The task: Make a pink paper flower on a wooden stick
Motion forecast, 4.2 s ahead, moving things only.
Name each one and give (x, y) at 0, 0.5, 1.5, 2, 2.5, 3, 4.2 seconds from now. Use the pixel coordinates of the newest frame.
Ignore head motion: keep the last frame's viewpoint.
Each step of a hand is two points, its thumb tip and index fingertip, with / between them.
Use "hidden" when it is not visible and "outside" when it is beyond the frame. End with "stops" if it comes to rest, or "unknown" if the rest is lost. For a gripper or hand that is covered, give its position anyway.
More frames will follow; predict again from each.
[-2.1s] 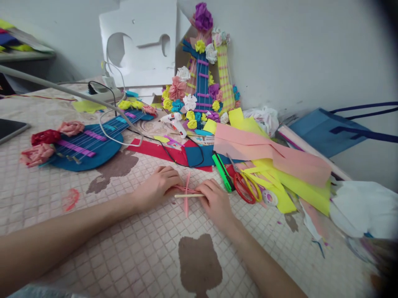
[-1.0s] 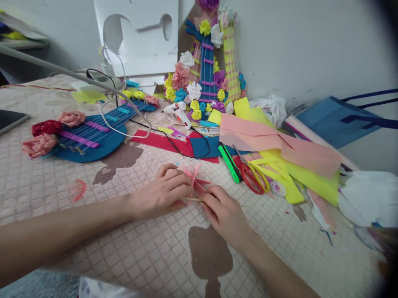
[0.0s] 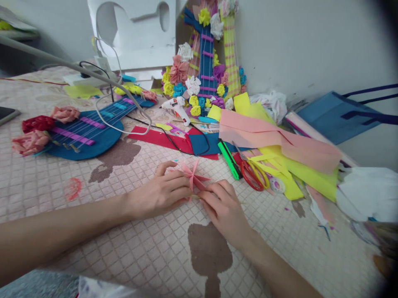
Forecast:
right hand: (203, 199)/(197, 199) (201, 200)/(197, 199) (200, 198)/(197, 201) (196, 195)/(195, 198) stops

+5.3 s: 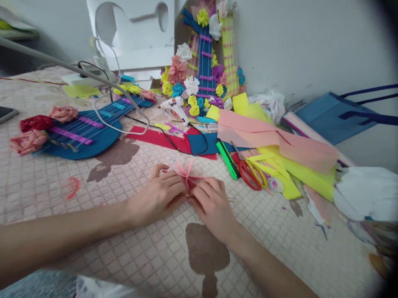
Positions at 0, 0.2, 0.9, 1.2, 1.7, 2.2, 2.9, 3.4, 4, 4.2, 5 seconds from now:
pink paper flower: (187, 179) (187, 179) (186, 180) (186, 181) (185, 183) (184, 183) (183, 187) (183, 188) (183, 188) (182, 189) (181, 194)
left hand: (185, 193)/(184, 197) (185, 193)/(185, 195) (185, 194)/(181, 199) (186, 194)/(181, 199) (184, 195)/(181, 198) (182, 192)/(178, 197) (179, 192)/(177, 198) (178, 191)/(176, 199) (176, 190)/(173, 196) (176, 193)/(173, 198) (177, 195)/(173, 202)
right hand: (190, 196)/(192, 200) (189, 196)/(190, 199) (188, 198)/(190, 201) (190, 197)/(189, 201) (188, 197)/(189, 201) (188, 196)/(188, 198) (188, 198)/(189, 201) (183, 204)/(187, 208) (181, 207)/(182, 210) (185, 203)/(187, 204) (185, 199)/(183, 200)

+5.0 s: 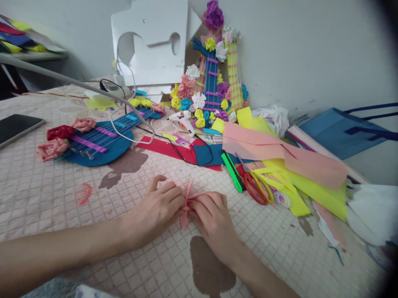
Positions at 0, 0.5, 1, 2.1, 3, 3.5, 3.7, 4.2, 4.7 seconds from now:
pink paper flower: (187, 205) (186, 206) (185, 206) (186, 205) (186, 206) (187, 206) (186, 206) (187, 205) (175, 204)
wooden stick: hidden hidden hidden hidden hidden (206, 210) (206, 210) (231, 205) (227, 182)
left hand: (183, 206)/(179, 213) (184, 206)/(178, 213) (183, 206)/(177, 213) (182, 204)/(179, 209) (179, 201)/(177, 212) (180, 203)/(179, 212) (182, 205)/(180, 212) (183, 201)/(181, 209) (162, 198)/(170, 204)
right hand: (191, 210)/(188, 211) (190, 210)/(190, 213) (191, 209)/(190, 210) (193, 211)/(191, 210) (190, 211)/(187, 212) (210, 211)/(211, 214) (215, 212)/(216, 218) (242, 207)/(245, 213) (233, 187)/(233, 187)

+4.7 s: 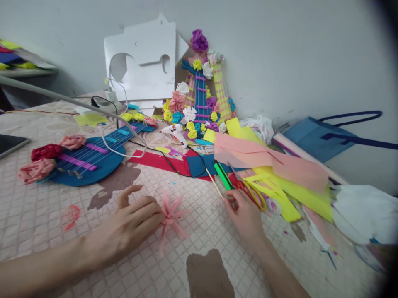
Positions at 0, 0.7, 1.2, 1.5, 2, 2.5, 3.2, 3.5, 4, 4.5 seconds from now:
pink paper flower: (169, 221) (157, 222) (159, 220) (160, 221) (161, 224) (161, 225) (160, 225) (161, 224) (161, 222) (164, 220)
wooden stick: (221, 193) (212, 199) stops
white hot glue gun: (175, 132) (173, 131) (191, 108) (198, 127) (202, 212) (197, 217) (197, 222) (199, 224) (206, 226) (206, 165)
left hand: (156, 216)/(164, 222) (148, 216)/(154, 227) (150, 214)/(156, 225) (149, 216)/(157, 224) (150, 222)/(155, 228) (147, 225)/(152, 233) (148, 225)/(153, 231) (150, 222)/(155, 228) (151, 217)/(158, 225) (157, 214)/(157, 224)
right hand: (226, 198)/(226, 198) (173, 142)/(178, 139) (189, 121)/(192, 125) (199, 140)/(203, 149) (207, 231)/(211, 230) (203, 233)/(211, 236) (202, 234)/(210, 238) (203, 237)/(207, 239) (207, 242)/(202, 233) (206, 176)/(215, 188)

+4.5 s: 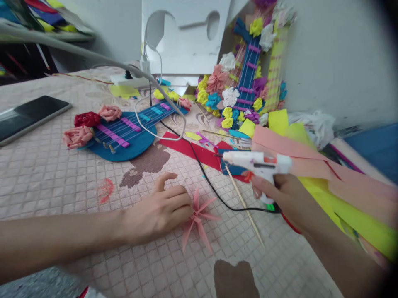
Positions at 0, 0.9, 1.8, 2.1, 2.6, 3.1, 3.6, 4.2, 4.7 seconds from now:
wooden stick: (244, 204) (244, 204) (244, 204) (244, 204) (244, 204) (244, 204) (241, 195) (261, 202) (264, 209)
white hot glue gun: (260, 166) (215, 122) stops
left hand: (190, 209)/(187, 218) (189, 209)/(186, 220) (194, 217)/(191, 218) (193, 216)/(197, 214) (194, 213)/(200, 206) (193, 212)/(200, 207) (196, 212)/(197, 207) stops
right hand: (251, 178)/(258, 194) (225, 131)/(227, 126) (204, 219)/(202, 196) (210, 219)/(206, 197) (207, 219)/(204, 198) (208, 222)/(209, 202) (251, 204)/(251, 209) (263, 204)/(259, 205) (214, 234)/(202, 226)

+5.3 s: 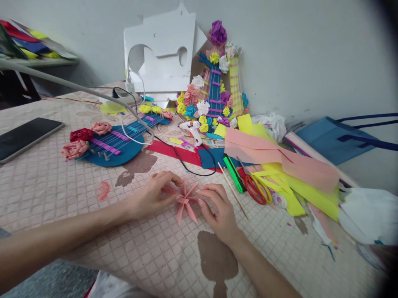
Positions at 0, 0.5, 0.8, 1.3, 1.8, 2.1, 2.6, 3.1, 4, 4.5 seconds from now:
pink paper flower: (185, 199) (185, 199) (186, 198) (187, 198) (187, 197) (188, 190) (186, 189) stops
left hand: (180, 195)/(181, 188) (171, 191)/(173, 193) (175, 192)/(184, 187) (187, 197)/(191, 189) (178, 207)/(176, 203) (178, 187)/(175, 190) (177, 191)/(175, 190) (183, 193)/(185, 185) (184, 186)/(183, 183) (180, 186)/(178, 188)
right hand: (204, 202)/(197, 195) (202, 203)/(198, 201) (204, 203)/(201, 206) (200, 206)/(201, 211) (207, 200)/(205, 194) (204, 201)/(202, 203) (205, 197)/(201, 190) (202, 198)/(201, 200) (205, 191)/(201, 187) (188, 180)/(185, 184)

